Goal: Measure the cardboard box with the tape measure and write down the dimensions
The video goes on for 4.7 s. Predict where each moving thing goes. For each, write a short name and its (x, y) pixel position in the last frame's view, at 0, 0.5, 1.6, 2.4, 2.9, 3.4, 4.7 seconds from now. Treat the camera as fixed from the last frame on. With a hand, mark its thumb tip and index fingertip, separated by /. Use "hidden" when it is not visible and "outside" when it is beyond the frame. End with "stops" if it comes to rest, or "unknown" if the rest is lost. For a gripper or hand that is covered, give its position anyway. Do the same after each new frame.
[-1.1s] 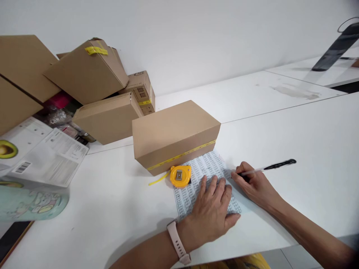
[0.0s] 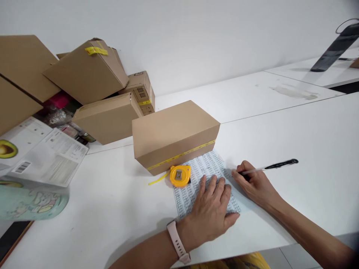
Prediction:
black and clear pen: (266, 167) (264, 167) (264, 166) (262, 181) (251, 180) stops
yellow tape measure: (180, 176) (180, 176) (180, 176) (180, 176) (183, 172) (215, 229) hidden
left hand: (242, 216)/(230, 187) (242, 215)/(230, 187) (242, 216)/(230, 187) (233, 204)/(227, 187) (186, 181)/(183, 164) (222, 243)/(217, 208) unknown
right hand: (232, 171)/(239, 178) (230, 173)/(239, 178) (233, 171)/(241, 177) (249, 164)/(241, 158) (269, 163)/(258, 152) (245, 217)/(214, 218) (196, 108)/(199, 117)

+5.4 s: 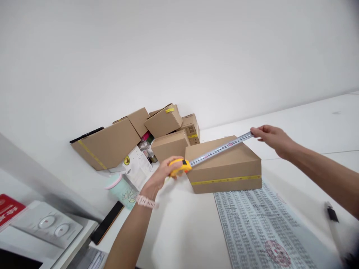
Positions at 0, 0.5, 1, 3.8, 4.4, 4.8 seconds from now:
yellow tape measure: (180, 167) (247, 197) (255, 201) (212, 268) (201, 204) (216, 239)
cardboard box with yellow tape: (223, 164) (223, 164) (223, 164) (234, 171) (230, 165) (227, 164)
left hand: (186, 164)/(186, 162) (234, 174)/(251, 185) (238, 178)/(254, 187) (202, 250)/(192, 217) (205, 199)/(196, 189) (226, 248)/(212, 216)
right hand: (249, 130)/(252, 136) (218, 133)/(222, 138) (215, 140)/(219, 141) (256, 144)/(263, 129) (268, 161)/(264, 151) (301, 151)/(285, 142)

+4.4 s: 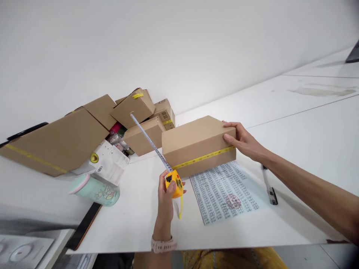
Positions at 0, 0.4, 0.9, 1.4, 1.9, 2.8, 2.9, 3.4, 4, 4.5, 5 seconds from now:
black and clear pen: (268, 184) (268, 184) (268, 184) (272, 183) (292, 175) (271, 166) stops
yellow tape measure: (174, 184) (186, 209) (220, 227) (203, 185) (198, 185) stops
left hand: (176, 178)/(170, 172) (193, 213)/(184, 191) (229, 253)/(210, 193) (206, 193)/(203, 174) (275, 235)/(252, 193) (268, 222)/(251, 193) stops
right hand: (224, 135)/(223, 127) (244, 122)/(235, 117) (268, 187)/(259, 181) (263, 173)/(262, 170) (274, 160)/(265, 168) (242, 174)/(254, 179) stops

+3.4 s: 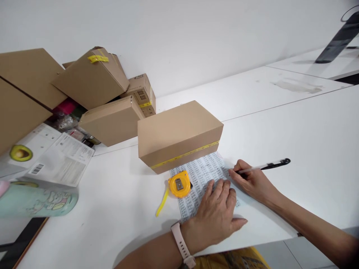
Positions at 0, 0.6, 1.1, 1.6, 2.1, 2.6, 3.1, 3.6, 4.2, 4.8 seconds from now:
black and clear pen: (260, 167) (261, 166) (260, 165) (260, 164) (261, 165) (261, 164) (261, 163) (262, 163) (266, 163) (238, 178)
left hand: (250, 222)/(234, 191) (249, 222)/(234, 190) (250, 222)/(233, 190) (249, 222)/(234, 190) (249, 222)/(233, 190) (249, 222)/(233, 190) (249, 222)/(233, 190) (248, 222)/(233, 190) (249, 222)/(233, 190) (185, 194)/(181, 173)
right hand: (227, 172)/(237, 177) (228, 171)/(238, 176) (229, 171)/(238, 176) (229, 171)/(239, 176) (230, 170)/(239, 176) (229, 169)/(239, 176) (230, 168)/(240, 176) (231, 167)/(240, 175) (233, 166)/(241, 173) (254, 161)/(242, 150)

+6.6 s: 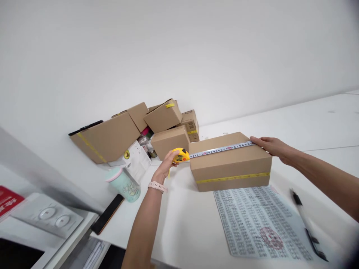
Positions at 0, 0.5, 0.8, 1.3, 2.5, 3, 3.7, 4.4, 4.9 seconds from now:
yellow tape measure: (180, 155) (192, 175) (255, 221) (251, 194) (192, 178) (249, 225) (252, 221) (245, 247) (235, 226)
cardboard box with yellow tape: (229, 162) (229, 162) (229, 162) (229, 162) (232, 155) (229, 149) (228, 149) (232, 164) (242, 152)
left hand: (179, 151)/(181, 153) (195, 178)/(199, 172) (251, 213)/(252, 205) (242, 176)/(253, 183) (199, 174)/(192, 166) (264, 232)/(247, 208) (266, 227)/(250, 206) (254, 255)/(233, 219) unknown
right hand: (248, 138)/(253, 145) (250, 125)/(254, 133) (221, 131)/(228, 137) (221, 132)/(220, 137) (251, 128)/(253, 130) (245, 127)/(232, 121) (240, 129)/(223, 127) (247, 147)/(238, 136) unknown

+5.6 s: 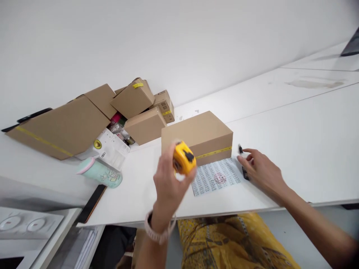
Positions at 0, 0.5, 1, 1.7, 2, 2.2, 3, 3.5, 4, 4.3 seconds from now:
black and clear pen: (243, 162) (243, 162) (243, 162) (261, 156) (252, 139) (257, 142) (265, 146) stops
yellow tape measure: (183, 158) (184, 134) (195, 116) stops
left hand: (194, 168)/(176, 144) (198, 149)/(189, 129) (209, 133)/(205, 115) (238, 180)/(229, 159) (241, 181)/(237, 163) stops
right hand: (240, 157)/(243, 153) (238, 161)/(238, 154) (243, 160)/(239, 153) (258, 148)/(262, 155) (248, 137)/(245, 142) (240, 144)/(244, 149) (239, 153)/(248, 159) stops

